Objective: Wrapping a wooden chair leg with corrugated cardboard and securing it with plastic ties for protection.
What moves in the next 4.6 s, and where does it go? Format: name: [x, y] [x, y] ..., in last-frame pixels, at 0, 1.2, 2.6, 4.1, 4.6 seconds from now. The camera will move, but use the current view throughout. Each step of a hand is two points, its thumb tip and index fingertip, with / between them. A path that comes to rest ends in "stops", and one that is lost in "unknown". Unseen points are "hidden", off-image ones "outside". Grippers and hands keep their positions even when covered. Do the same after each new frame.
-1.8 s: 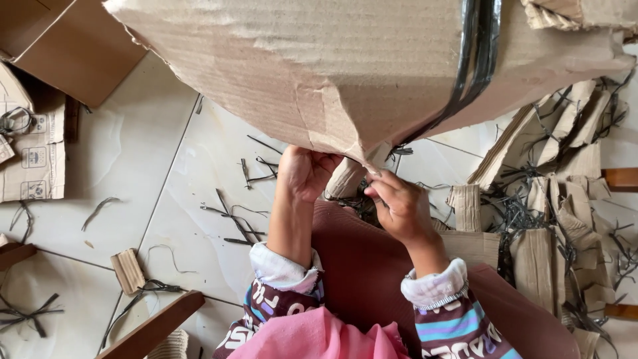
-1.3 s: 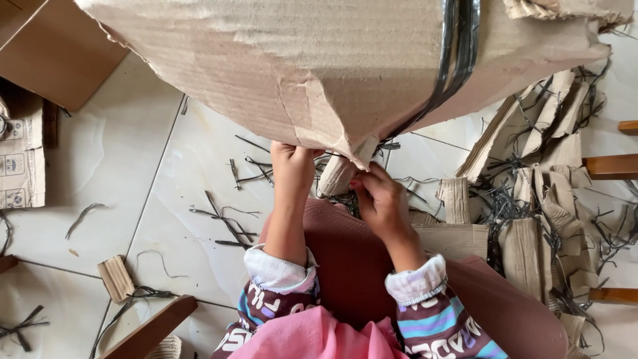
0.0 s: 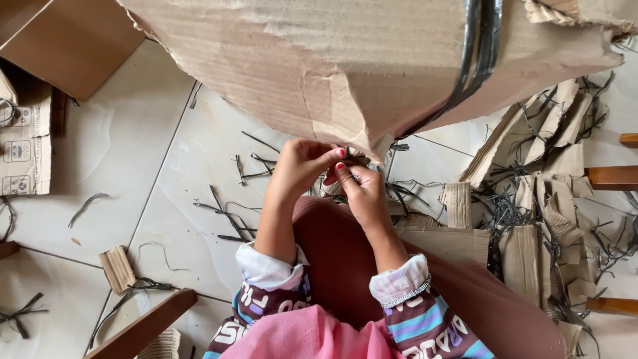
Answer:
black plastic tie: hidden hidden hidden [397, 196] [424, 166]
left hand: [347, 156]/[345, 155] [349, 164]/[350, 163] [341, 168]/[320, 136] [378, 241]/[363, 239] [387, 245]/[372, 236]
right hand: [335, 166]/[328, 180] [346, 166]/[350, 167] [357, 161]/[356, 160] [397, 212]/[407, 204] [417, 183]/[415, 183]

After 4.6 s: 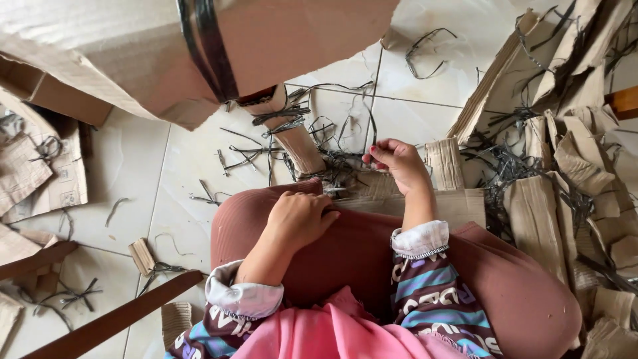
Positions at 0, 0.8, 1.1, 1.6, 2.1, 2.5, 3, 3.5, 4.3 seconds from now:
black plastic tie: [373, 130] [309, 113] [298, 133] [295, 157] [297, 163] [292, 162] [294, 155] [289, 157] [284, 148]
left hand: [335, 215]/[326, 208] [261, 132]/[253, 117] [288, 144]/[289, 121] [276, 160]/[278, 158] [288, 166]/[295, 164] [295, 166]/[299, 166] [290, 165]/[290, 161] [290, 167]/[288, 160] [284, 135]/[289, 139]
right hand: [367, 148]/[369, 149] [322, 112]/[321, 108] [300, 118]/[298, 121] [313, 146]/[314, 146] [295, 174]/[295, 171] [290, 159]/[290, 156] [299, 158]/[296, 157] [295, 154]/[296, 165] [278, 161]/[281, 164]

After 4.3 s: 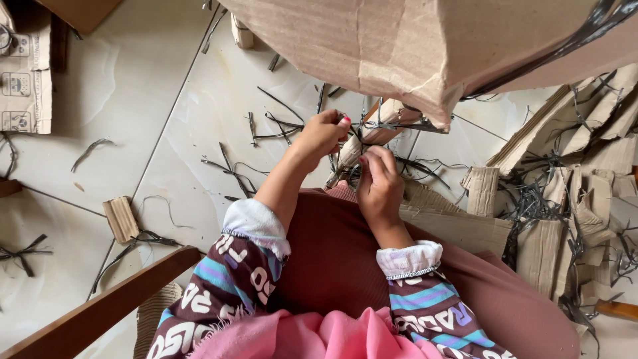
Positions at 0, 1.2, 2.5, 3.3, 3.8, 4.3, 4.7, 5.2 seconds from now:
left hand: [349, 121]/[350, 127] [367, 131]/[355, 135] [362, 143]/[359, 143] [356, 132]/[355, 129] [348, 147]/[345, 119] [356, 147]/[346, 112] [358, 142]/[347, 122] [356, 143]/[352, 119]
right hand: [362, 155]/[359, 158] [360, 152]/[361, 155] [360, 154]/[362, 151] [361, 140]/[355, 141] [364, 138]/[357, 139] [360, 141]/[359, 143] [361, 143]/[360, 143] [370, 149]/[377, 163]

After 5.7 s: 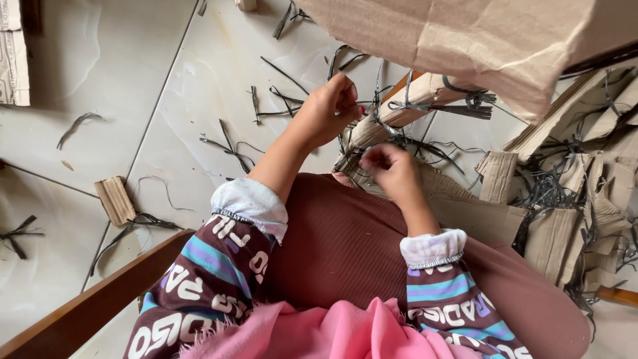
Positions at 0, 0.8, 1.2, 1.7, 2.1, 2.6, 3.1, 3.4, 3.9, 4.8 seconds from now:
black plastic tie: hidden hidden hidden [346, 134] [374, 145] [408, 106] [380, 131] [380, 140] [372, 151] [365, 153]
left hand: [358, 112]/[353, 98] [346, 104]/[347, 95] [332, 112]/[338, 106] [332, 122]/[342, 116] [348, 131]/[353, 137] [358, 93]/[359, 67] [359, 125]/[363, 123] [351, 139]/[347, 142] [364, 154]/[368, 154] [359, 150]/[364, 155]
right hand: [360, 163]/[366, 159] [347, 169]/[343, 148] [361, 166]/[352, 150] [343, 173]/[339, 151] [402, 154]/[402, 146] [452, 115]/[448, 111] [397, 132]/[391, 133] [406, 136]/[403, 134] [381, 171]/[370, 172] [369, 155]/[367, 152]

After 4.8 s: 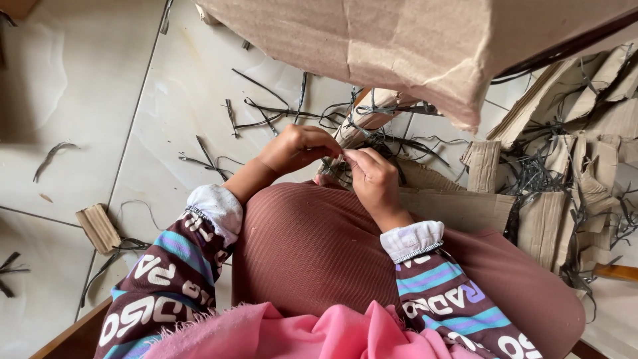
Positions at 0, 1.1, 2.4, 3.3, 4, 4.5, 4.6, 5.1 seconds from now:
black plastic tie: [342, 155] [332, 159] [334, 133] [337, 148] stops
left hand: [335, 153]/[340, 156] [333, 157]/[336, 169] [310, 79]/[313, 95] [337, 139]/[337, 134] [344, 140]/[342, 135] [339, 144]/[340, 137] stops
right hand: [346, 156]/[343, 154] [331, 166]/[325, 170] [350, 160]/[354, 162] [329, 164]/[331, 165] [320, 166]/[320, 167] [363, 144]/[355, 146] [354, 147]/[353, 145] [344, 152]/[343, 148]

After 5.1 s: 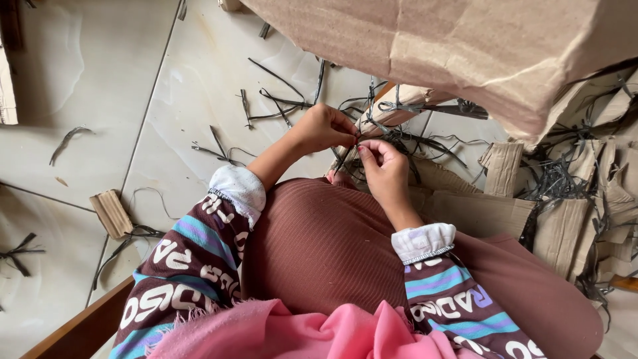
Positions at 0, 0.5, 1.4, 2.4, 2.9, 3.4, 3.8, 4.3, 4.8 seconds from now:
cardboard-wrapped wooden chair: [474, 48] [474, 48] [474, 48] [474, 48] [474, 48] [438, 17] outside outside outside
left hand: [353, 142]/[355, 135] [354, 144]/[353, 137] [350, 141]/[348, 142] [345, 125]/[348, 133] [348, 111]/[345, 120] [431, 117]/[383, 70] [409, 104]/[398, 74] [396, 78]/[394, 104] [352, 76]/[332, 66]
right hand: [361, 150]/[360, 145] [358, 136]/[362, 135] [348, 147]/[353, 136] [345, 150]/[339, 153] [382, 158]/[380, 157] [394, 169]/[394, 165] [386, 162]/[396, 145] [383, 157]/[390, 139] [376, 155]/[377, 143]

